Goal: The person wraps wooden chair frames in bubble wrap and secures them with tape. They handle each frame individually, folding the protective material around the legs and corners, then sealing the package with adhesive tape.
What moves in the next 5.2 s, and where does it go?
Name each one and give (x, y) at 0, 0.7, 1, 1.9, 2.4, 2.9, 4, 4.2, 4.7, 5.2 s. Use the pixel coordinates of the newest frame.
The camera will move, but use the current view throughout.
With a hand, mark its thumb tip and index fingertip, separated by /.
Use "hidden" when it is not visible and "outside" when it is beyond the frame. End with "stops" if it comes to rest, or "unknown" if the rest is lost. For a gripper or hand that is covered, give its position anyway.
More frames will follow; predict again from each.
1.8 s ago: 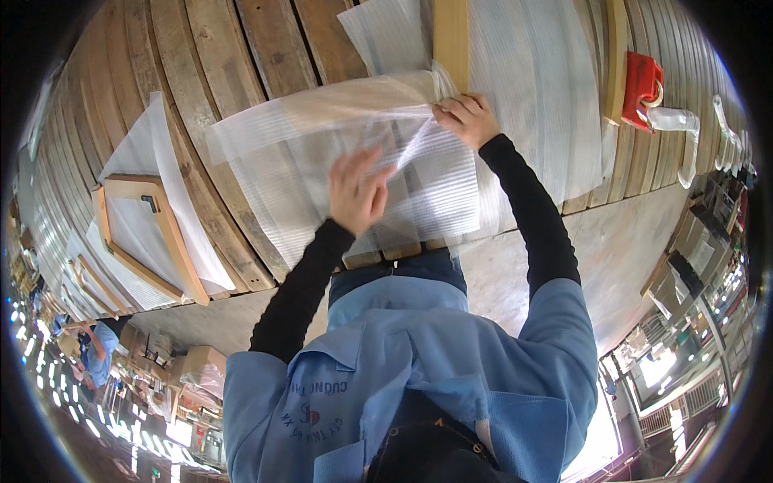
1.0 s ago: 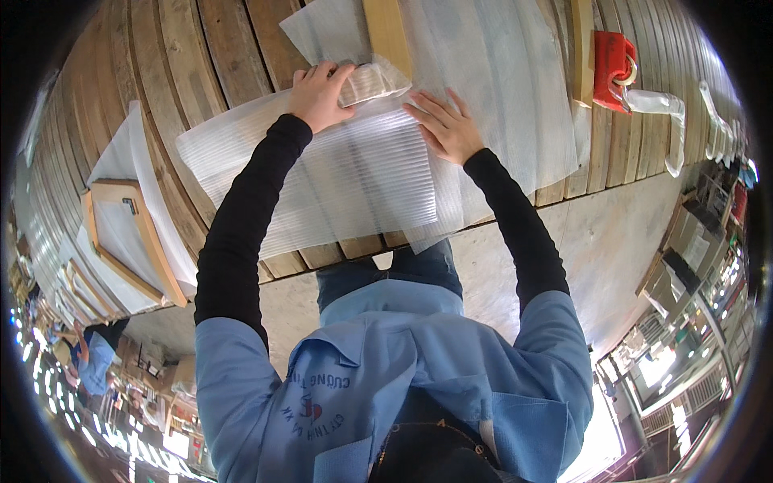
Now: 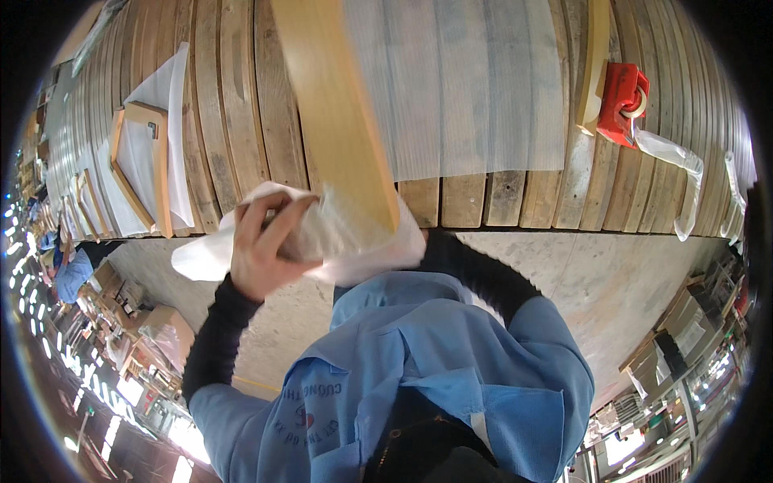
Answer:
L-shaped wooden chair frame: (344, 151) (431, 118) (438, 114) (417, 135) (404, 138) (421, 143) (421, 141) (423, 141) (419, 138) (421, 128)
white foam wrap sheet: (314, 239) (352, 224) (316, 213) (334, 218) (331, 205) (334, 200) (332, 203) (330, 202) (328, 200) (321, 191)
white foam wrap sheet: (465, 85) (465, 85) (467, 86) (471, 110) (469, 120) (478, 103) (482, 100) stops
left hand: (313, 256)/(311, 199) (390, 190)/(395, 158) (393, 186)/(386, 166) (403, 185)/(402, 180) (423, 201)/(426, 178) (366, 230)/(337, 224) (351, 208)/(343, 213) (342, 234)/(329, 246) (392, 224)/(379, 209) (367, 213)/(349, 196)
right hand: (365, 211)/(344, 200) (439, 164)/(446, 163) (345, 131)/(365, 126) (425, 143)/(426, 133) (411, 136)/(426, 126) (426, 146)/(435, 146) (431, 147)/(441, 136) (433, 160)/(424, 144) (395, 191)/(413, 157) (391, 175)/(415, 145)

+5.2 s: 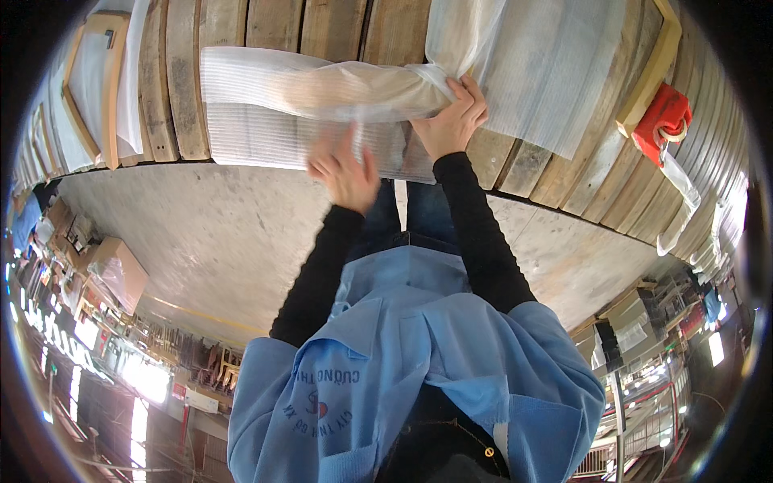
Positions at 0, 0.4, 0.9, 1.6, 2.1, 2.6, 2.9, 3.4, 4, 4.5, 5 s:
L-shaped wooden chair frame: (656, 60) (656, 60) (656, 60) (656, 60) (656, 60) (656, 60) (656, 60) (675, 27) (620, 93) (525, 61) (477, 31)
white foam wrap sheet: (312, 109) (315, 117) (314, 116) (316, 115) (314, 114) (302, 114) (298, 113) (285, 119) stops
white foam wrap sheet: (531, 63) (531, 70) (522, 81) (527, 93) (508, 94) (519, 54) (540, 30) (537, 14) stops
left hand: (366, 147)/(349, 121) (312, 147)/(320, 130) (412, 136)/(425, 117) (415, 136)/(423, 113) (409, 138)/(418, 114) (422, 149)/(433, 104) (430, 152)/(440, 107) (429, 158)/(433, 112) (450, 154)/(437, 104) (468, 164)/(462, 122) (407, 110)/(415, 68)
right hand: (405, 107)/(450, 79) (408, 109)/(448, 80) (464, 94)/(465, 82) (441, 97)/(432, 85) (454, 128)/(438, 113) (473, 114)/(474, 89) outside (632, 60)/(649, 83) (689, 180)/(660, 121) (565, 27)/(518, 34) unknown

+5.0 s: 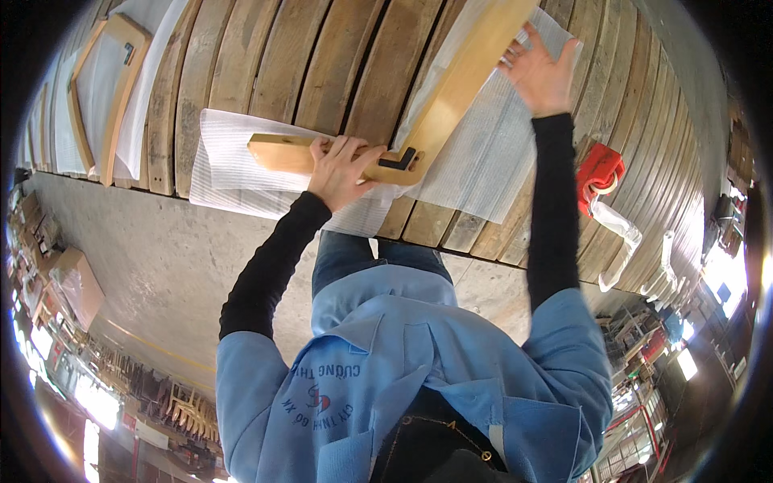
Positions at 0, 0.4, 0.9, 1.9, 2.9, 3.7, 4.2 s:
L-shaped wooden chair frame: (437, 121) (431, 131) (430, 137) (447, 117) (469, 122) (452, 135) (445, 122)
white foam wrap sheet: (272, 179) (272, 179) (279, 178) (299, 124) (301, 227) (307, 279) (267, 220)
white foam wrap sheet: (489, 139) (501, 132) (487, 189) stops
left hand: (375, 183)/(385, 151) (370, 191)/(383, 156) (273, 211)/(275, 214) (272, 176)/(271, 164) (360, 188)/(348, 148) (358, 156)/(370, 140) (372, 204)/(376, 195)
right hand: (556, 36)/(504, 25) (468, 52)/(496, 41) (355, 236)/(339, 225) (340, 173)/(354, 131) (386, 212)/(383, 164) (404, 227)/(399, 186) (394, 213)/(421, 169)

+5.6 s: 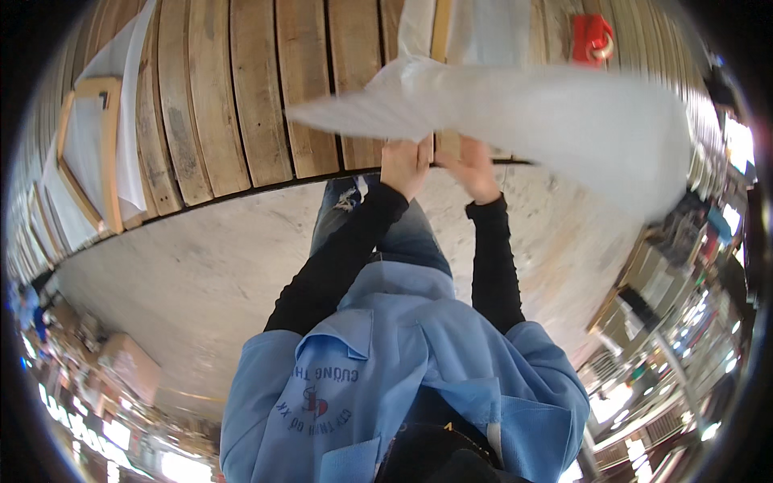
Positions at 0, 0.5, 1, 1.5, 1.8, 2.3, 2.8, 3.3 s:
L-shaped wooden chair frame: (441, 36) (458, 37) (477, 36) (480, 36) (526, 43) (571, 63) (612, 53) (586, 35)
white foam wrap sheet: (531, 111) (343, 17) (322, 70) (341, 76) outside outside outside outside
white foam wrap sheet: (483, 30) (483, 30) (483, 30) (483, 30) (483, 30) (483, 30) (483, 30) (530, 48)
left hand: (425, 138)/(423, 117) (462, 148)/(454, 115) (425, 101)/(414, 74) (433, 101)/(435, 51) (493, 65)/(470, 6) (579, 64)/outside (652, 51)/outside unknown
right hand: (439, 124)/(466, 79) (423, 106)/(455, 55) (442, 114)/(459, 62) (447, 117)/(500, 83) (437, 92)/(471, 95) (464, 97)/(497, 92) (482, 41)/(463, 40) (528, 92)/(532, 95)

